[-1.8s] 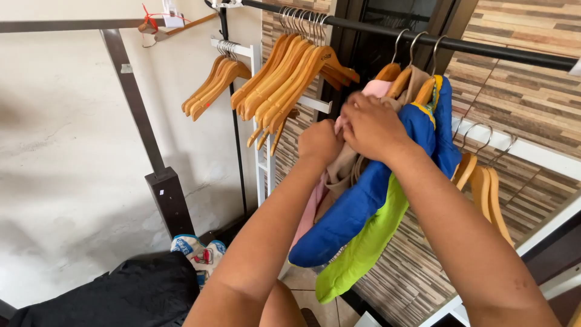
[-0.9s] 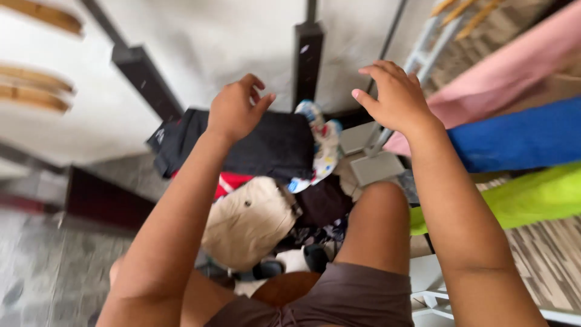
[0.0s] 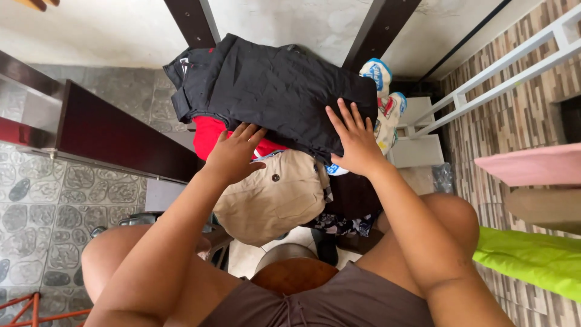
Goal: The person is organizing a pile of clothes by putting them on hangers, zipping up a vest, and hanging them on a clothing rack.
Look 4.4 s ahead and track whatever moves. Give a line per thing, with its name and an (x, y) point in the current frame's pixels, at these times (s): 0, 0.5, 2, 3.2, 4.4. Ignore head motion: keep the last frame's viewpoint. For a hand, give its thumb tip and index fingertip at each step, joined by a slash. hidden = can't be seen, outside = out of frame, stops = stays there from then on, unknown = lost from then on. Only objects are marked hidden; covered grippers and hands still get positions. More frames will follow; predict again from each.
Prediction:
left hand: (263, 168)/(264, 131) (257, 168)/(259, 132) (260, 165)/(260, 128) (249, 141)/(240, 118) (267, 141)/(248, 129)
right hand: (335, 156)/(327, 109) (336, 156)/(327, 111) (331, 155)/(332, 116) (335, 150)/(335, 110) (312, 153)/(323, 117)

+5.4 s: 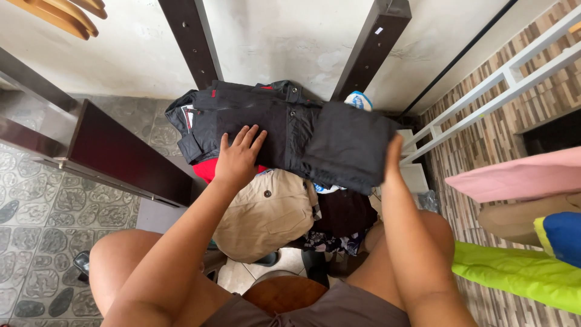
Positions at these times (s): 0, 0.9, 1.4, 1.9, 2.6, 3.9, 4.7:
black sleeveless zip-up vest overalls: (286, 132) (284, 128) (281, 126) (280, 127) (276, 113) (279, 93) (273, 121)
left hand: (254, 168)/(264, 133) (232, 155)/(226, 138) (241, 125)/(250, 139) (258, 114)/(250, 97) (247, 104)/(246, 111) (236, 91)/(228, 82) (217, 121)/(212, 127)
right hand: (384, 133)/(380, 130) (354, 137)/(361, 150) (344, 144)/(348, 153) (334, 151)/(348, 174) (307, 171)/(326, 127) (357, 125)/(388, 113) (369, 140)/(351, 136)

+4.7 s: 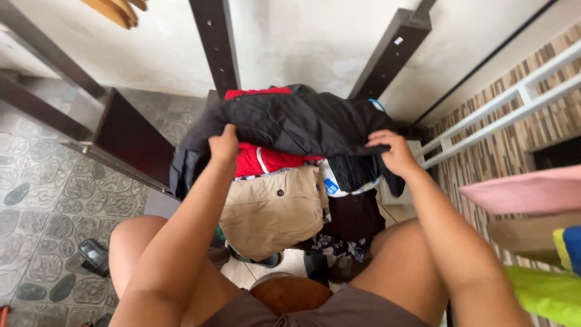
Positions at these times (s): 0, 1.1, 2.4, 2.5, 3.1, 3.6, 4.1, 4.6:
black sleeveless zip-up vest overalls: (290, 125) (301, 132) (305, 136) (304, 133) (301, 144) (297, 150) (303, 155) (313, 137)
left hand: (235, 122)/(229, 128) (244, 123)/(235, 126) (269, 121)/(262, 118) (265, 116)/(257, 112) (273, 143)/(261, 141) (273, 142)/(266, 145) (269, 130)/(269, 127) (266, 126)/(262, 118)
right hand: (384, 150)/(367, 145) (360, 187)/(356, 180) (346, 144)/(367, 145) (349, 142)/(374, 149) (349, 154)/(353, 150) (329, 153)/(331, 164) (363, 149)/(346, 154) (349, 130)/(365, 131)

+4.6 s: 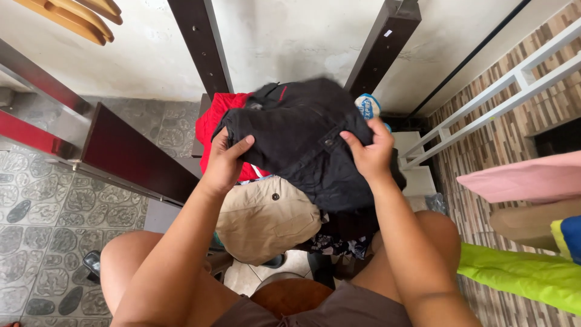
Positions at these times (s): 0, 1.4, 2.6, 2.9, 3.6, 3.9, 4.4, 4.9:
black sleeveless zip-up vest overalls: (304, 141) (298, 150) (322, 154) (322, 158) (302, 158) (306, 156) (298, 155) (294, 160)
left hand: (254, 134)/(249, 126) (249, 148)/(197, 126) (284, 164)/(288, 159) (286, 161)/(292, 159) (208, 114)/(215, 114) (285, 166)/(286, 131) (281, 145)/(285, 141) (271, 159)/(273, 153)
right hand: (341, 131)/(358, 130) (306, 179)/(308, 142) (285, 168)/(287, 166) (285, 166)/(286, 167) (315, 151)/(314, 156) (318, 155)/(316, 158) (309, 167)/(309, 152) (306, 159)/(315, 136)

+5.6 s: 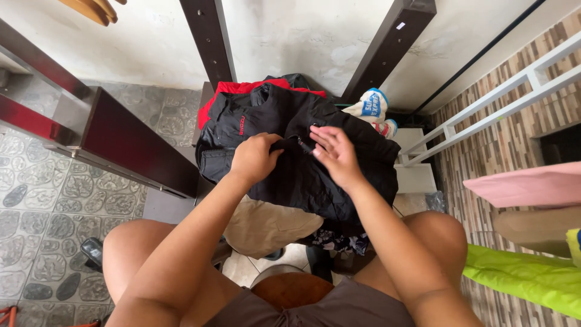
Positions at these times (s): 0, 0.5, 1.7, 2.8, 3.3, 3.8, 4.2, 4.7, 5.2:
black sleeveless zip-up vest overalls: (298, 154) (301, 157) (300, 155) (301, 148) (293, 153) (287, 163) (278, 168) (281, 164) (291, 170)
left hand: (280, 151)/(280, 142) (287, 146)/(284, 144) (271, 141)/(271, 132) (296, 176)/(275, 174) (226, 114)/(255, 123) (249, 132)/(263, 132) (263, 133)/(253, 130) (225, 117)/(224, 127) (265, 176)/(254, 158)
right hand: (313, 152)/(321, 130) (307, 148)/(309, 150) (348, 146)/(348, 152) (352, 151)/(365, 148) (354, 153)/(355, 118) (374, 171)/(338, 156) (314, 150)/(318, 149) (335, 153)/(343, 147) (344, 136)/(341, 147)

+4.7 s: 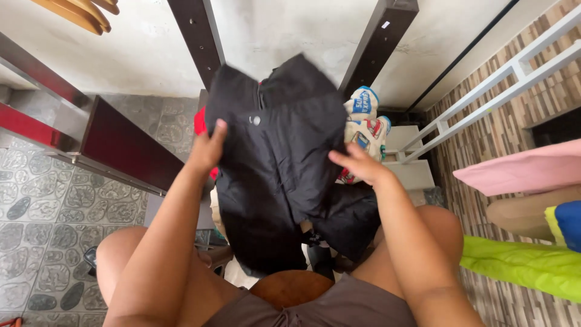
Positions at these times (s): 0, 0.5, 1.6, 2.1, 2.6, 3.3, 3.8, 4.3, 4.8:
black sleeveless zip-up vest overalls: (277, 163) (287, 169) (284, 169) (294, 155) (288, 165) (295, 166) stops
left hand: (222, 120)/(222, 131) (262, 176)/(252, 159) (254, 134)/(241, 132) (244, 124)/(238, 109) (257, 143)/(252, 132) (284, 156)/(275, 121) (297, 169)/(297, 136) (280, 147)/(269, 137) (292, 169)/(283, 134)
right hand: (329, 151)/(337, 146) (336, 134)/(334, 144) (345, 136)/(354, 139) (375, 144)/(381, 123) (322, 149)/(328, 145) (306, 168)/(313, 135) (298, 164)/(303, 132) (327, 144)/(339, 148) (311, 155)/(321, 127)

